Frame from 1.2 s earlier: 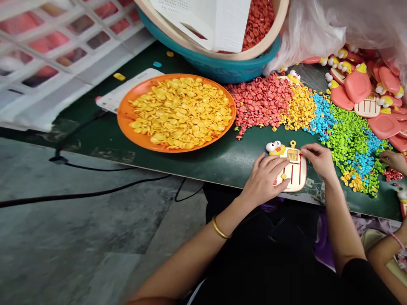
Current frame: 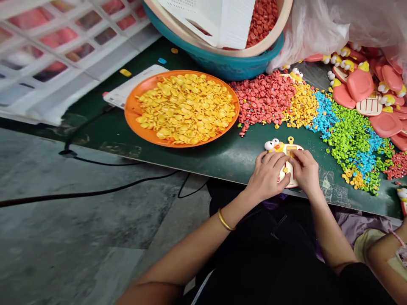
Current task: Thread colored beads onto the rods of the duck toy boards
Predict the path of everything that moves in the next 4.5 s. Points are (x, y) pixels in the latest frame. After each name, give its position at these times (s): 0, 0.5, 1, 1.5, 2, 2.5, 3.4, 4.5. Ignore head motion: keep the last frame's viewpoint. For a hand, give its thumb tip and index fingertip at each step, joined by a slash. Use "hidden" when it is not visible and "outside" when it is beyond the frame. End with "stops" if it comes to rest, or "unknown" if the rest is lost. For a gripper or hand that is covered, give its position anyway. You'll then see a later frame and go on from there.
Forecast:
left hand: (287, 173)/(290, 158) (289, 177)/(289, 163) (291, 178)/(291, 161) (292, 177)/(288, 162) (290, 177)/(290, 160) (291, 177)/(294, 160) (294, 172)/(301, 163) (295, 174)/(300, 160)
right hand: (292, 159)/(287, 153) (294, 160)/(289, 157) (276, 125)/(276, 128) (302, 147)/(300, 147) (297, 149)/(292, 147) (306, 149)/(303, 149) (314, 136)/(310, 136) (304, 154)/(300, 155)

